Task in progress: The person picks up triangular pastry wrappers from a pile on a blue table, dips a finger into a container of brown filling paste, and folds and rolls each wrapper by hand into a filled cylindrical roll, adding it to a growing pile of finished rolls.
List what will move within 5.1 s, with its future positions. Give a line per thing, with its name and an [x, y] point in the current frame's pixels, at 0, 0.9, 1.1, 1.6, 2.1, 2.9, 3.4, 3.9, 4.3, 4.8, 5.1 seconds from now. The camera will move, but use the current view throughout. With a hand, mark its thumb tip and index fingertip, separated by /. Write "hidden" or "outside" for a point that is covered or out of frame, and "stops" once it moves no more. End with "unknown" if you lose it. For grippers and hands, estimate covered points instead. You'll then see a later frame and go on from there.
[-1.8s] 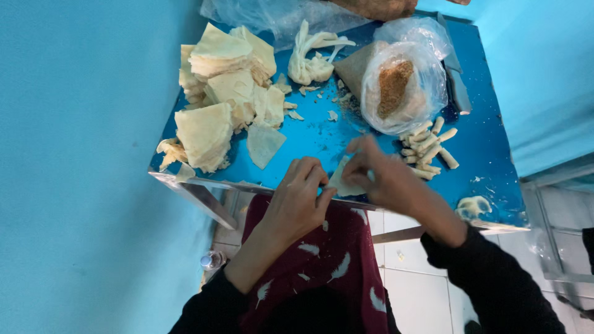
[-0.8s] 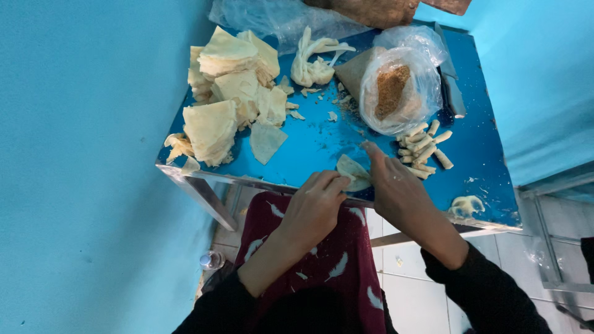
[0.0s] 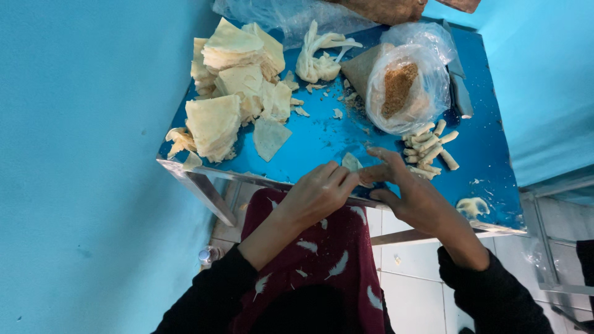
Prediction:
triangular pastry wrapper: [353, 167] [352, 162] [352, 173] [351, 160] [351, 179] [438, 158] [449, 175] [444, 195] [447, 159] hidden hidden
triangular pastry wrapper: [270, 138] [270, 138] [270, 138] [270, 138] [270, 138] [311, 146] [345, 170] [340, 171] [348, 171] [357, 175] [349, 171]
left hand: [343, 187]/[346, 182] [347, 181]/[348, 175] [346, 166]/[344, 165] [336, 179]/[339, 172] [338, 205]/[336, 186] [296, 145]/[292, 144] [341, 161]/[344, 159] [335, 160]/[341, 162] [339, 159]/[345, 158] [345, 164]/[346, 159] [340, 165]/[356, 167]
right hand: [374, 195]/[369, 152] [364, 177]/[359, 144] [362, 169]/[355, 125] [359, 178]/[357, 139] [368, 199]/[361, 166] [439, 162]/[472, 136] [484, 147]/[505, 117] [452, 195]/[462, 151] [456, 148]/[469, 114] [375, 177]/[385, 137] [364, 187]/[372, 135]

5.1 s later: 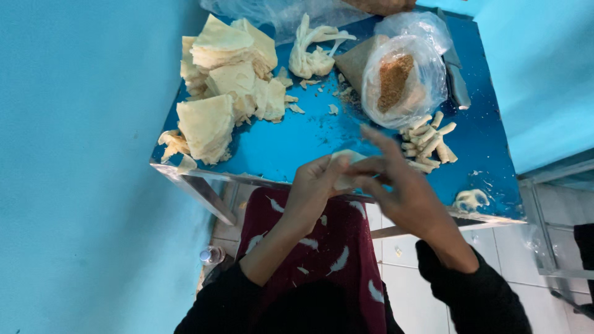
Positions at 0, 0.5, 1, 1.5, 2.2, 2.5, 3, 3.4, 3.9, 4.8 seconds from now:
left hand: [338, 162]/[354, 162] [335, 171]/[331, 143] [330, 197]/[333, 180] [330, 196]/[335, 181] [331, 197]/[336, 183] [332, 196]/[334, 182] [321, 181]/[323, 173] [326, 182]/[317, 172] [323, 177]/[316, 175] [334, 186]/[339, 177]
right hand: [362, 183]/[369, 130] [386, 171]/[397, 132] [523, 223]/[482, 199] [388, 177]/[357, 158] [399, 168]/[375, 159] [399, 96]/[396, 69] [376, 97]/[391, 64] [388, 119]/[403, 89] [374, 183]/[362, 155] [362, 186]/[361, 153]

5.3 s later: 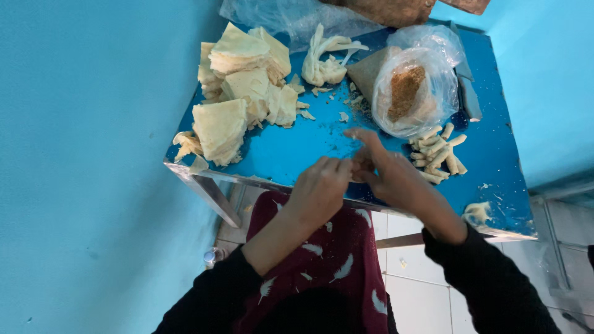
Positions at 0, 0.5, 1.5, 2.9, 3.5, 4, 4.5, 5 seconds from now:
stack of pastry wrappers: [220, 128] [220, 128] [220, 128] [223, 125] [292, 69] [328, 148] [368, 109] [318, 183]
left hand: [340, 179]/[345, 173] [346, 168]/[343, 167] [353, 197]/[341, 169] [241, 133]/[208, 113] [232, 125]/[197, 94] [272, 139]/[322, 111] [248, 155]/[278, 135] [277, 170]/[307, 150]
right hand: [357, 177]/[349, 134] [361, 171]/[357, 133] [373, 205]/[361, 170] [247, 130]/[213, 79] [305, 78]/[322, 10] [342, 159]/[354, 100] [387, 121]/[396, 70] [330, 175]/[352, 110]

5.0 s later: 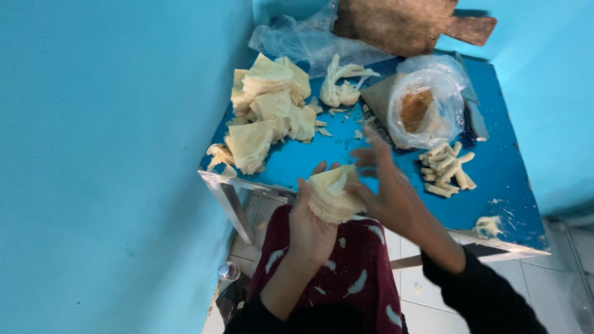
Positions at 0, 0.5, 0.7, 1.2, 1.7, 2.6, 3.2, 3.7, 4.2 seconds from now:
stack of pastry wrappers: [335, 193] [327, 195] [321, 194] [309, 174] [291, 167] stops
triangular pastry wrapper: hidden hidden hidden [399, 179] [387, 194] [383, 200] stops
left hand: [296, 181]/[323, 164] [322, 183]/[322, 164] [320, 185]/[316, 167] [305, 165]/[288, 151] [354, 197]/[361, 182] [362, 224]/[372, 210] [365, 222]/[374, 209] stops
right hand: [346, 186]/[366, 127] [355, 190]/[369, 148] [344, 203]/[368, 156] [419, 186]/[433, 160] [403, 187]/[412, 157] [515, 253]/[489, 220] [427, 223]/[400, 199] [416, 199]/[397, 176] [438, 132]/[431, 112]

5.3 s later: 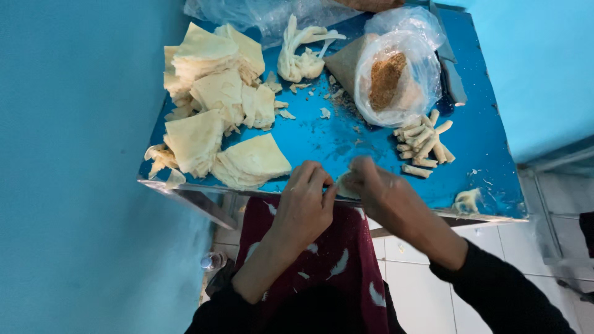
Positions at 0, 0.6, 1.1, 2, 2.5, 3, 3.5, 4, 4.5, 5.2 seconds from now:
triangular pastry wrapper: [346, 186] [357, 182] [357, 178] [358, 173] [357, 175] [357, 186] [348, 172] hidden hidden hidden
triangular pastry wrapper: hidden hidden hidden hidden hidden hidden hidden hidden [262, 147] [357, 112]
left hand: [335, 188]/[327, 184] [340, 183]/[333, 181] [345, 197]/[353, 186] [342, 189]/[346, 184] [341, 179]/[345, 170] [340, 208]/[343, 187] [342, 182]/[323, 144] [253, 176]/[245, 156] [260, 181]/[259, 164] [264, 186]/[270, 165]
right hand: [358, 190]/[355, 170] [386, 187]/[378, 161] [385, 195]/[367, 162] [368, 188]/[370, 162] [366, 181]/[367, 151] [374, 200]/[375, 177] [362, 183]/[361, 153] [352, 149]/[346, 126] [282, 148]/[284, 121] [371, 101]/[369, 76]

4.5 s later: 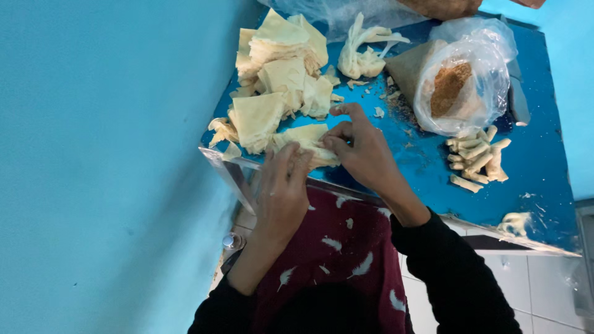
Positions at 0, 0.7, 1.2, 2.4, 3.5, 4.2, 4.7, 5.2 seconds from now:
triangular pastry wrapper: [311, 136] [414, 115] [396, 191] [419, 151] [401, 196] [386, 186] [385, 187] [388, 190]
left hand: [304, 168]/[307, 151] [306, 174]/[316, 154] [364, 197]/[375, 181] [394, 154]/[397, 146] [385, 203]/[379, 183] [358, 201]/[372, 179] [353, 198]/[367, 183] [353, 203]/[371, 189]
right hand: [330, 140]/[336, 114] [430, 106]/[432, 82] [441, 185]/[437, 166] [439, 144]/[449, 100] [415, 178]/[419, 122] [545, 229]/[516, 196] [563, 257]/[533, 229] [401, 192]/[377, 169]

